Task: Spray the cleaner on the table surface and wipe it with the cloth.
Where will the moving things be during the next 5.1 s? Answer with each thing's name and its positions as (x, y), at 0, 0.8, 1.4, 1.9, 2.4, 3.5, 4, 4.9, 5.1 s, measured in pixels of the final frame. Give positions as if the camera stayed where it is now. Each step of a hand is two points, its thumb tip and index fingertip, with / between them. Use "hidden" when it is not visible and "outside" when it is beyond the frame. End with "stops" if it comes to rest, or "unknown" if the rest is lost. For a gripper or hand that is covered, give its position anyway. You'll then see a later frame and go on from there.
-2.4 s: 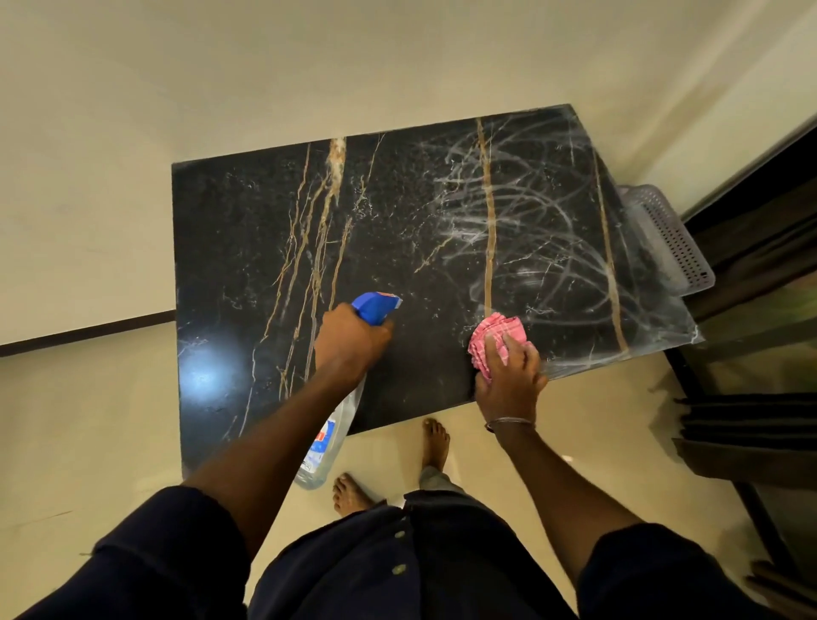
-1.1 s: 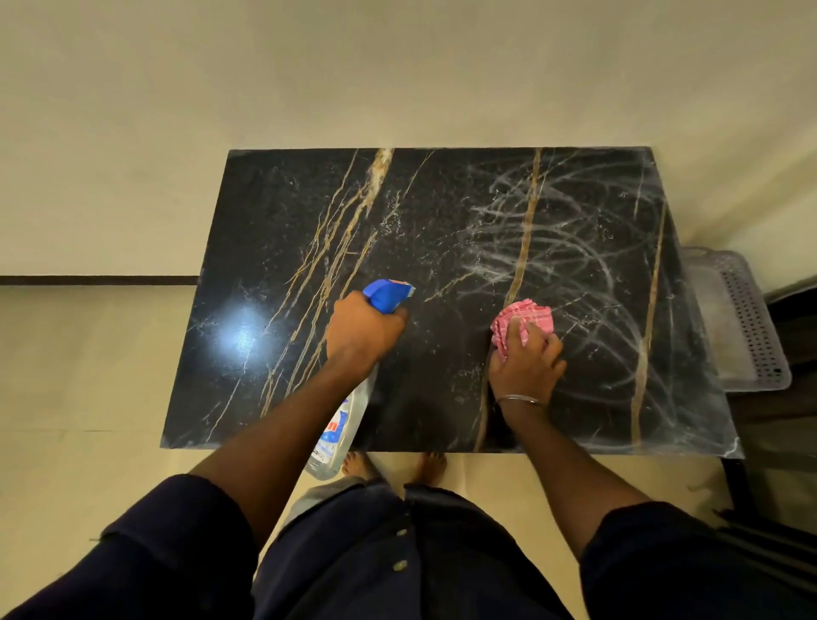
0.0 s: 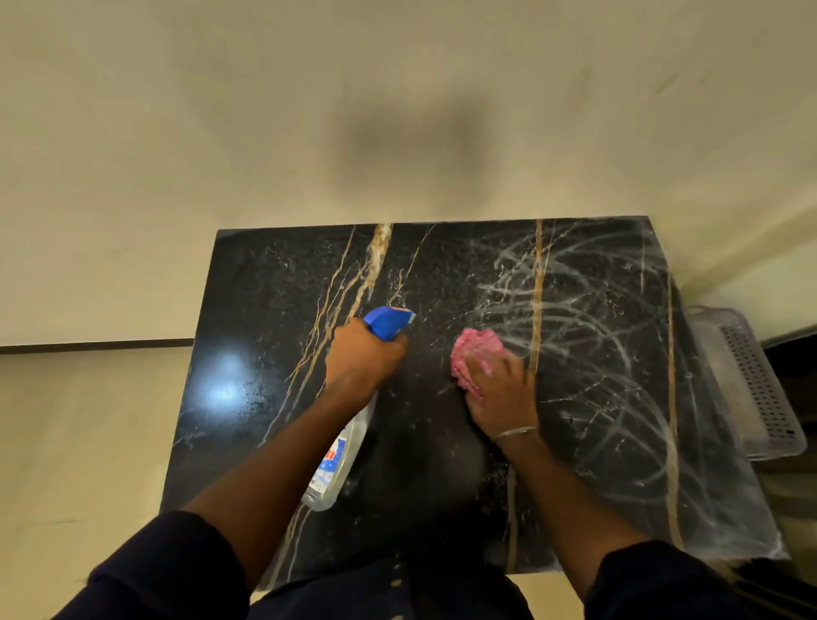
clear spray bottle with blue nozzle: (355, 430) (343, 407) (344, 400) (366, 384) (399, 364) (411, 335) (429, 350) (442, 363) (445, 369)
pink checkered cloth: (477, 357) (512, 318) (490, 304) (433, 291) (481, 268) (455, 236) (522, 234) (485, 280) (553, 280)
left hand: (398, 337)/(386, 332) (385, 319)/(372, 315) (383, 314)/(372, 313) (396, 303)/(384, 299) (428, 284)/(417, 280) (435, 258)/(423, 254) (453, 271)/(438, 267) (468, 279)/(458, 274) (471, 283)/(460, 283)
right hand: (470, 398)/(473, 358) (492, 345)/(507, 318) (475, 331)/(485, 303) (426, 320)/(427, 296) (465, 296)/(478, 269) (453, 266)/(450, 239) (506, 259)/(517, 233) (483, 311)/(480, 279) (541, 309)/(547, 281)

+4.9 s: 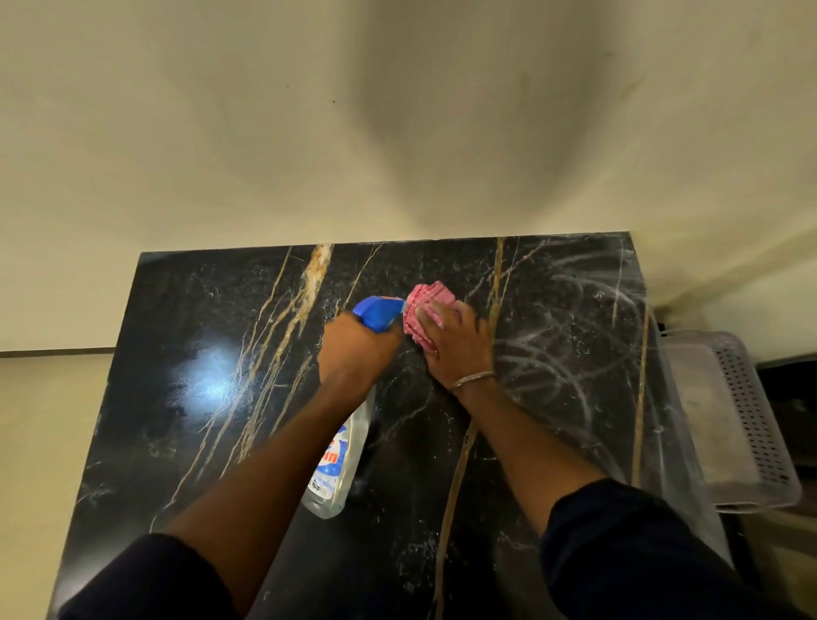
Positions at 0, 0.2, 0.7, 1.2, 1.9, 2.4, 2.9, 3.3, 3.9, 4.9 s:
clear spray bottle with blue nozzle: (354, 428) (356, 437) (359, 466) (364, 480) (374, 499) (364, 534) (365, 560) (359, 587) outside outside
pink checkered cloth: (430, 313) (507, 312) (429, 356) (507, 356) (529, 383) (498, 416) (431, 455) (536, 436) (555, 488) (435, 587)
left hand: (392, 326)/(380, 320) (393, 333)/(381, 332) (393, 355)/(383, 356) (398, 369)/(381, 367) (415, 389)/(398, 382) (408, 421)/(390, 413) (411, 445)/(398, 444) (408, 472)/(390, 458) (414, 527)/(398, 512) (416, 578)/(399, 563)
right hand: (426, 349)/(425, 311) (494, 346)/(502, 313) (427, 410)/(421, 364) (485, 386)/(498, 352) (500, 418)/(521, 381) (492, 464)/(490, 417) (424, 511)/(420, 455) (518, 481)/(530, 440) (536, 530)/(548, 490) outside/(420, 580)

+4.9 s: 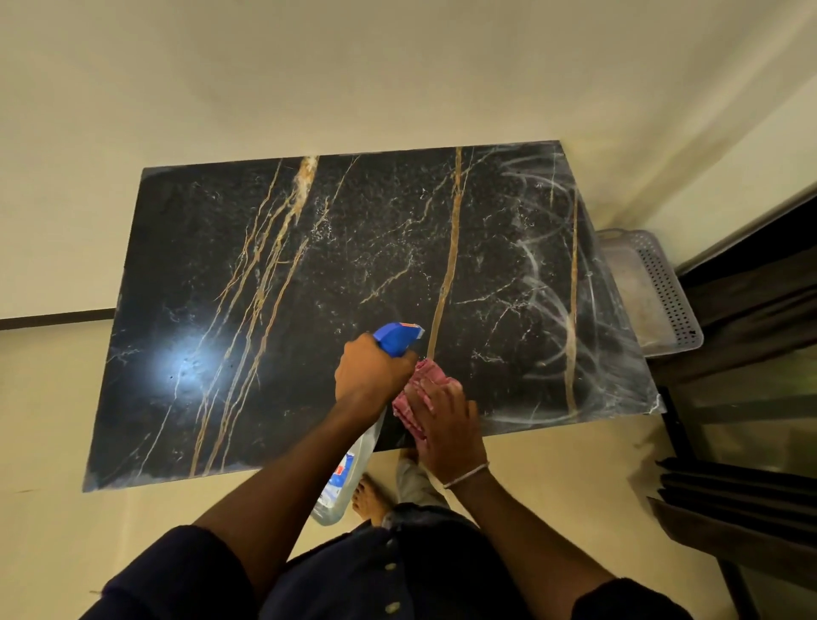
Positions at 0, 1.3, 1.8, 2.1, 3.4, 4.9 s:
clear spray bottle with blue nozzle: (364, 442) (393, 436) (418, 411) (441, 408) (414, 329) (422, 316)
pink checkered cloth: (425, 392) (462, 375) (547, 329) (474, 342) (462, 272) (509, 245)
left hand: (410, 352)/(396, 348) (439, 345)/(427, 347) (453, 320)/(440, 322) (469, 320)/(458, 324) (444, 251)/(436, 251) (466, 247)/(458, 237)
right hand: (415, 432)/(413, 387) (455, 418)/(456, 377) (524, 363)/(538, 332) (473, 389)/(466, 345) (453, 306)/(450, 272) (526, 230)/(502, 229)

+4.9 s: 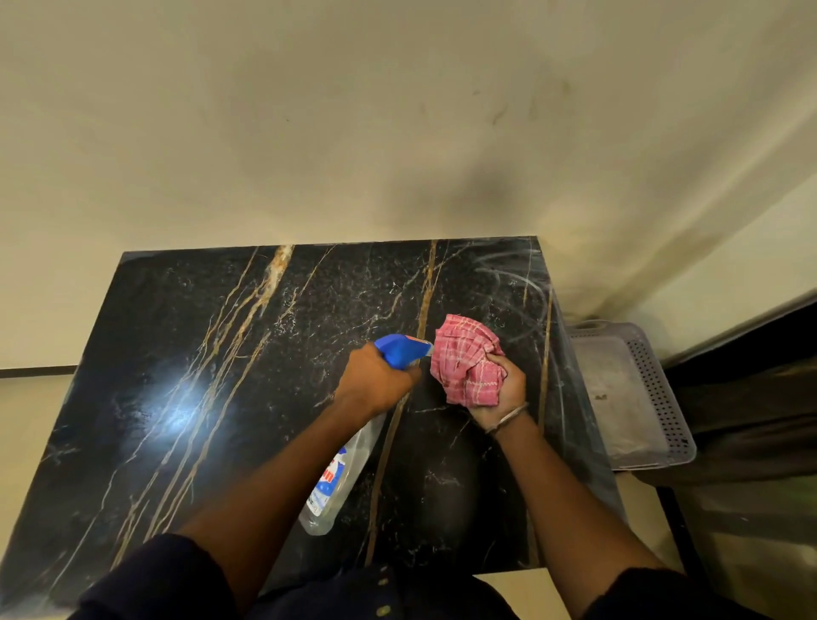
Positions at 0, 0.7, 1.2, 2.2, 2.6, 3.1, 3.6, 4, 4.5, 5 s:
clear spray bottle with blue nozzle: (359, 447) (361, 434) (361, 415) (345, 382) (344, 378) (331, 373) (339, 374) (343, 380) (354, 397) (357, 436)
pink checkered cloth: (467, 360) (469, 346) (468, 347) (470, 285) (409, 269) (454, 253) (484, 259) (471, 271) (464, 319) (443, 350)
left hand: (413, 370)/(405, 359) (407, 348)/(395, 342) (400, 336)/(393, 330) (377, 313)/(366, 307) (375, 308)/(365, 301) (360, 300)/(347, 296) (368, 302)/(355, 298) (370, 307)/(360, 301) (385, 317)/(376, 313) (392, 351)/(383, 346)
right hand: (482, 349)/(463, 339) (481, 340)/(468, 328) (445, 379)/(455, 348) (452, 309)/(462, 281) (397, 298)/(397, 268) (427, 265)/(450, 244) (463, 277)/(475, 251) (461, 294)/(464, 270) (461, 350)/(456, 318) (432, 386)/(429, 353)

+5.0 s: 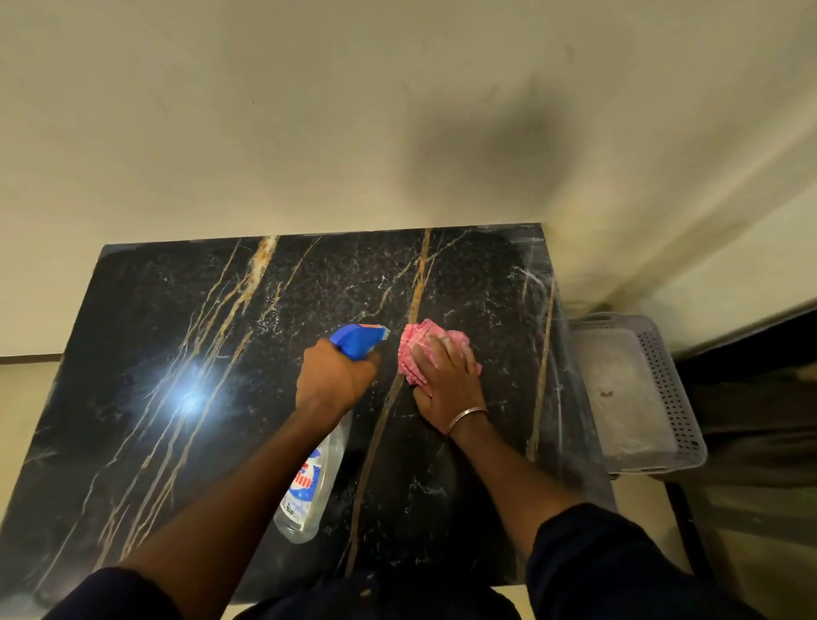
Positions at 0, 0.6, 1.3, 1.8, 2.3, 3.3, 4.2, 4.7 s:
clear spray bottle with blue nozzle: (331, 450) (367, 493) (376, 532) (363, 538) (332, 547) (323, 580) (368, 582) (393, 565)
pink checkered cloth: (431, 350) (459, 391) (453, 400) (506, 399) (524, 408) (484, 471) (514, 546) (546, 541)
left hand: (370, 358)/(361, 352) (409, 396)/(400, 396) (419, 429)/(409, 427) (403, 430)/(391, 433) (377, 436)/(366, 436) (378, 471)/(364, 465) (435, 481)/(422, 471) (457, 468)/(445, 453)
right hand: (418, 390)/(417, 353) (446, 432)/(442, 389) (436, 441)/(436, 398) (477, 426)/(491, 388) (505, 437)/(512, 398) (456, 508)/(467, 460) (496, 581)/(495, 532) (522, 571)/(523, 525)

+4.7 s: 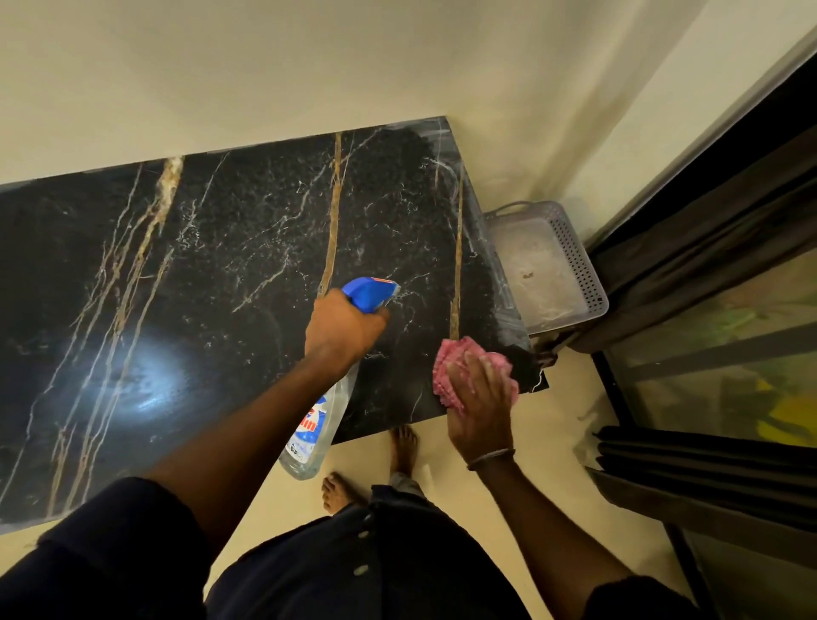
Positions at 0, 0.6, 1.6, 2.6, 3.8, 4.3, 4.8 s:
clear spray bottle with blue nozzle: (336, 398) (357, 371) (350, 352) (308, 310) (316, 286) (313, 281) (311, 271)
pink checkered cloth: (471, 371) (507, 342) (435, 321) (474, 250) (393, 248) (453, 210) (464, 191)
left hand: (381, 310)/(369, 303) (398, 282)/(386, 279) (387, 267)/(380, 265) (350, 227)/(340, 225) (349, 206)/(341, 202) (345, 202)/(334, 199) (343, 196)/(334, 192)
right hand: (454, 397)/(452, 364) (487, 362)/(493, 332) (431, 358)/(415, 321) (466, 276)/(464, 248) (389, 282)/(376, 248) (428, 223)/(442, 205) (458, 211)/(464, 192)

